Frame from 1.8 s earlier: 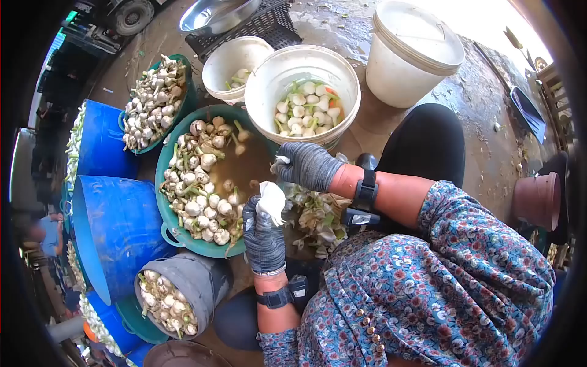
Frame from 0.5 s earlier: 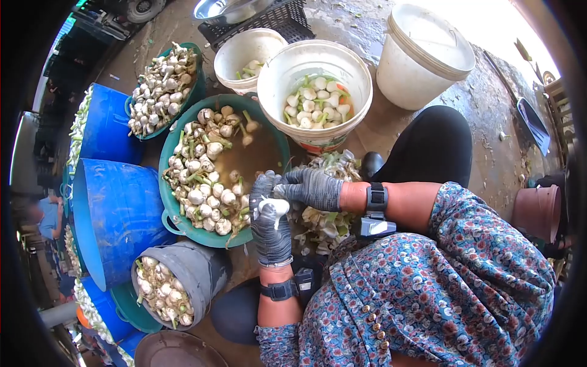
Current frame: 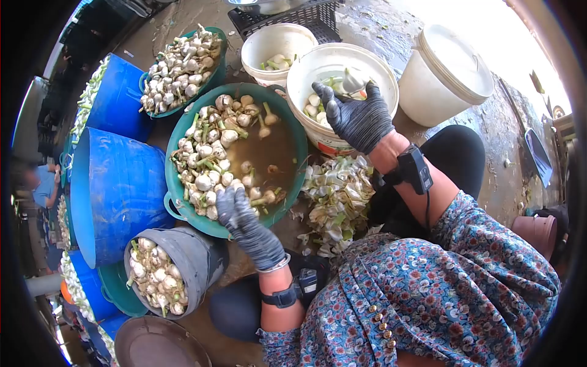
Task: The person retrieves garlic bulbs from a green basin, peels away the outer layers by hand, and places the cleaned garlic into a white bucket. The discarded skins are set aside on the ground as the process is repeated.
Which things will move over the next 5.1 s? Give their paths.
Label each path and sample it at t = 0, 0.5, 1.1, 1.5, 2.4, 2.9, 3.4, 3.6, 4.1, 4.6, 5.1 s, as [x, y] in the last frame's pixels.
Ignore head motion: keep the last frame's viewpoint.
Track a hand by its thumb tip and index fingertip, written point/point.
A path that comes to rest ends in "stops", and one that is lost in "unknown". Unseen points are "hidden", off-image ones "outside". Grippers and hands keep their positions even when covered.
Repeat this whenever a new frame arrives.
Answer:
garlic bulb with thick green stem: hidden hidden [276, 180] [288, 181] [283, 190] [295, 206] [297, 209] [289, 207] [299, 203] [307, 199] [307, 200]
left hand: [241, 200]/[222, 186] [212, 215]/[211, 207] [278, 185]/[267, 172] [291, 186]/[275, 172] [267, 195]/[271, 174] [284, 198]/[293, 191] [290, 203]/[296, 193] [284, 200]/[288, 186] [300, 202]/[299, 186] [310, 212]/[300, 188] [315, 207]/[302, 183]
right hand: [366, 80]/[322, 85] [261, 209]/[262, 196] [285, 168]/[288, 182] [316, 171]/[316, 163] [313, 164]/[312, 160] [307, 208]/[307, 198] [309, 210]/[312, 202] [305, 204]/[305, 196] [304, 195]/[307, 195] [308, 179]/[313, 180] [308, 165]/[314, 167]

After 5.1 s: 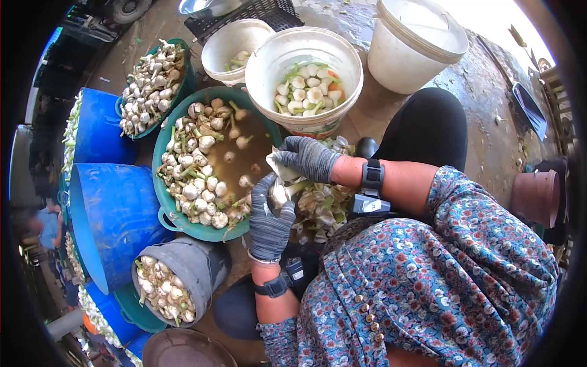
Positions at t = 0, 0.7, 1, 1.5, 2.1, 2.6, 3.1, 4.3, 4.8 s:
garlic bulb with thick green stem: [280, 194] [260, 191] [266, 183] [260, 185] [262, 185] [263, 186] [253, 191] [252, 188] [259, 191]
left hand: [287, 200]/[270, 178] [244, 192]/[253, 179] [230, 197]/[239, 191] [249, 192]/[246, 191] [251, 196]/[245, 188] [257, 195]/[249, 188] [259, 196]/[244, 178] [253, 202]/[229, 188] [216, 201]/[216, 198]
right hand: [275, 159]/[282, 159] [275, 198]/[254, 170] [268, 167]/[273, 163] [270, 200]/[277, 184] [269, 210]/[276, 190] [271, 215]/[275, 196] [270, 188]/[275, 181] [270, 194]/[275, 191] [278, 196]/[276, 182]

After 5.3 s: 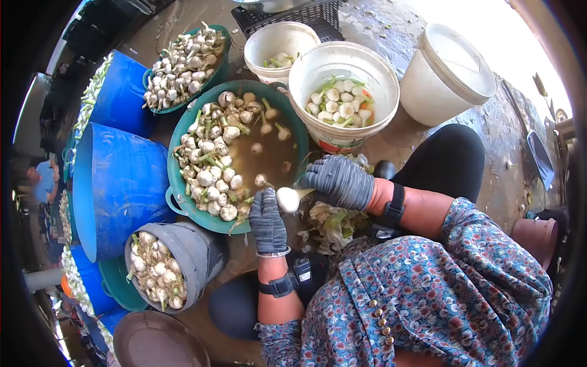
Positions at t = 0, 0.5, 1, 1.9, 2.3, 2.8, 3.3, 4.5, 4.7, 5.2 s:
small garlic bulb with stem: [260, 180] [259, 181] [264, 186] [288, 177] [292, 179] [290, 180] [290, 188] [295, 184] [312, 111] hidden
round garlic bulb: [257, 149] [257, 149] [257, 149] [257, 149] [257, 149] [257, 149] [257, 149] [257, 149] [257, 149] [266, 164]
left hand: [266, 190]/[273, 189] [270, 200]/[273, 193] [258, 191]/[269, 181] [288, 185]/[276, 172] [291, 188]/[279, 175] [288, 188]/[274, 176] [282, 192]/[284, 169] [294, 189]/[290, 179] [328, 218]/[319, 206] [288, 209]/[276, 194]
right hand: [309, 197]/[302, 183] [257, 189]/[271, 183] [282, 184]/[273, 177] [315, 155]/[318, 156] [304, 173]/[307, 168] [304, 178]/[309, 173] [312, 169]/[305, 158] [297, 186]/[296, 185] [317, 106]/[323, 103] [263, 164]/[259, 153]

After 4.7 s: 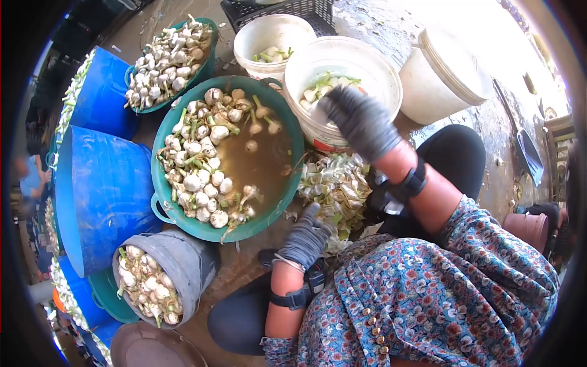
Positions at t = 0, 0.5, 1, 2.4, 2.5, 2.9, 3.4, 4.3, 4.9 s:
round garlic bulb: [251, 146] [261, 165] [275, 191] [289, 197] [288, 195] [283, 195] [294, 204] [305, 206] [300, 205]
left hand: [330, 225]/[319, 211] [288, 217]/[273, 201] [270, 193]/[277, 187] [296, 197]/[282, 182] [296, 197]/[282, 180] [287, 204]/[282, 184] [311, 211]/[284, 182] [316, 212]/[288, 181] [315, 214]/[288, 180]
right hand: [324, 106]/[330, 102] [254, 165]/[249, 154] [271, 175]/[270, 190] [310, 196]/[312, 187] [310, 194]/[313, 184] [326, 167]/[327, 160] [312, 199]/[315, 191] [318, 196]/[314, 189] [311, 183]/[310, 183]

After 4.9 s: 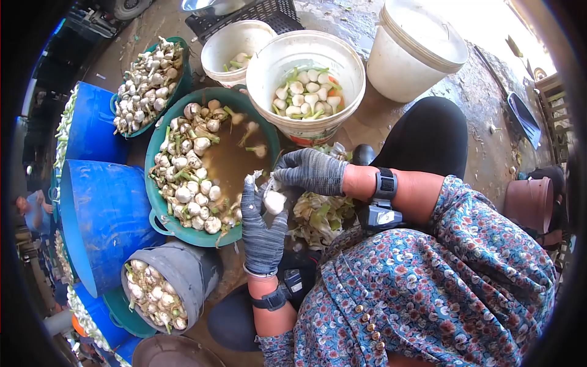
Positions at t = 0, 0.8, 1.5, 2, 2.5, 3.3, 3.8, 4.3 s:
round garlic bulb: [274, 201] [261, 190] [251, 186] [262, 179] [258, 180] hidden hidden hidden
garlic bulb with long green stem: [251, 128] [251, 128] [251, 128] [251, 128] [251, 128] [251, 128] [250, 133] [245, 184]
left hand: [284, 208]/[252, 179] [270, 196]/[247, 176] [245, 192]/[242, 175] [262, 186]/[248, 176] [251, 186]/[245, 175] [232, 200]/[223, 188] [228, 205]/[223, 194] [240, 188]/[240, 179]
right hand: [274, 179]/[277, 179] [279, 144]/[280, 172] [285, 166]/[287, 157] [276, 172]/[281, 171] [275, 149]/[271, 155] [268, 90]/[250, 114] [238, 144]/[241, 148] [257, 178]/[251, 169]

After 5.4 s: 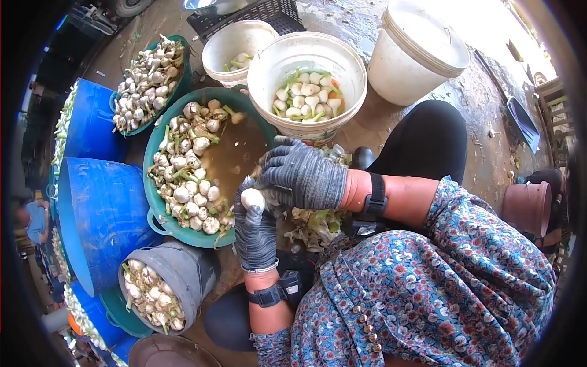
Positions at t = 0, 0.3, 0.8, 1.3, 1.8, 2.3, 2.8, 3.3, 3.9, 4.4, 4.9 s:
garlic bulb with long green stem: [253, 199] [258, 203] [266, 200] [233, 204] [263, 199] [265, 189] hidden hidden hidden hidden hidden
garlic bulb with short stem: hidden hidden hidden hidden hidden hidden hidden [250, 190] [262, 189] [253, 198] [268, 201]
left hand: [250, 199]/[251, 176] [262, 200]/[256, 181] [275, 204]/[262, 181] [232, 208]/[223, 187] [265, 205]/[253, 183] [275, 202]/[249, 175] [212, 217]/[199, 207] [241, 197]/[233, 186] [265, 195]/[250, 185] [249, 206]/[248, 187] [273, 202]/[259, 180]
right hand: [270, 191]/[267, 180] [279, 197]/[279, 189] [273, 189]/[274, 179] [300, 206]/[297, 200] [274, 189]/[273, 181] [262, 189]/[271, 214] [244, 178]/[240, 168] [236, 177]/[239, 183] [275, 185]/[276, 178] [286, 154]/[290, 154] [277, 193]/[273, 182]

